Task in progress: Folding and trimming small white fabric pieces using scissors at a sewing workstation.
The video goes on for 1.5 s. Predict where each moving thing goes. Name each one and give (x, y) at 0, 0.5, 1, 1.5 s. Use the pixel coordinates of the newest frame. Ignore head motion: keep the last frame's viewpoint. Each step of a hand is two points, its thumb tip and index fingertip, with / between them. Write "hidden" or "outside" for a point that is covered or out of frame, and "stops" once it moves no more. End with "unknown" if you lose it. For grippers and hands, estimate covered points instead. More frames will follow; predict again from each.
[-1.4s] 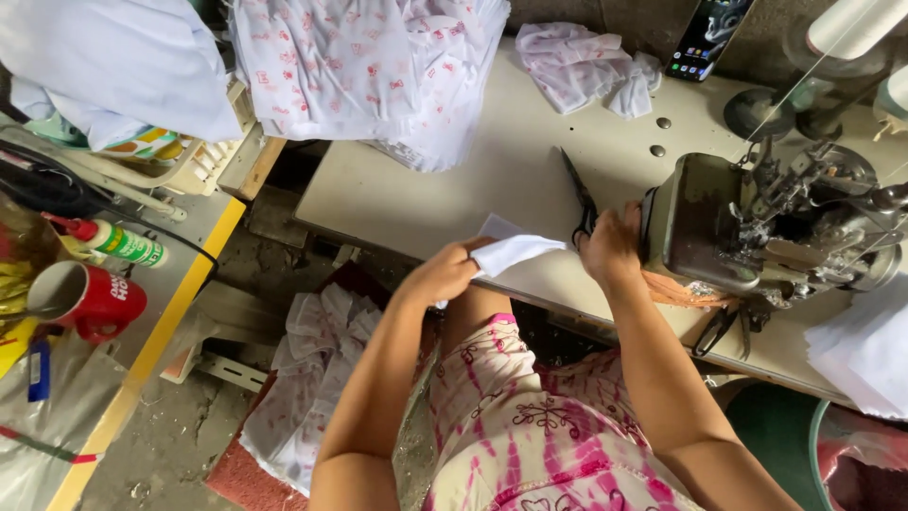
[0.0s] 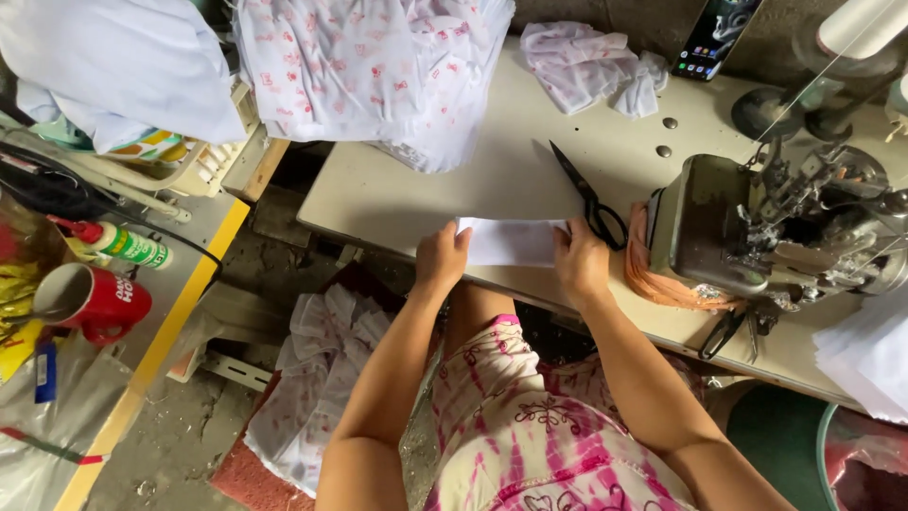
left hand: (472, 230)/(458, 242) (467, 237)/(459, 237) (514, 260)/(502, 227) (499, 262)/(498, 241)
right hand: (552, 229)/(563, 232) (547, 231)/(564, 233) (507, 286)/(523, 238) (573, 257)/(600, 236)

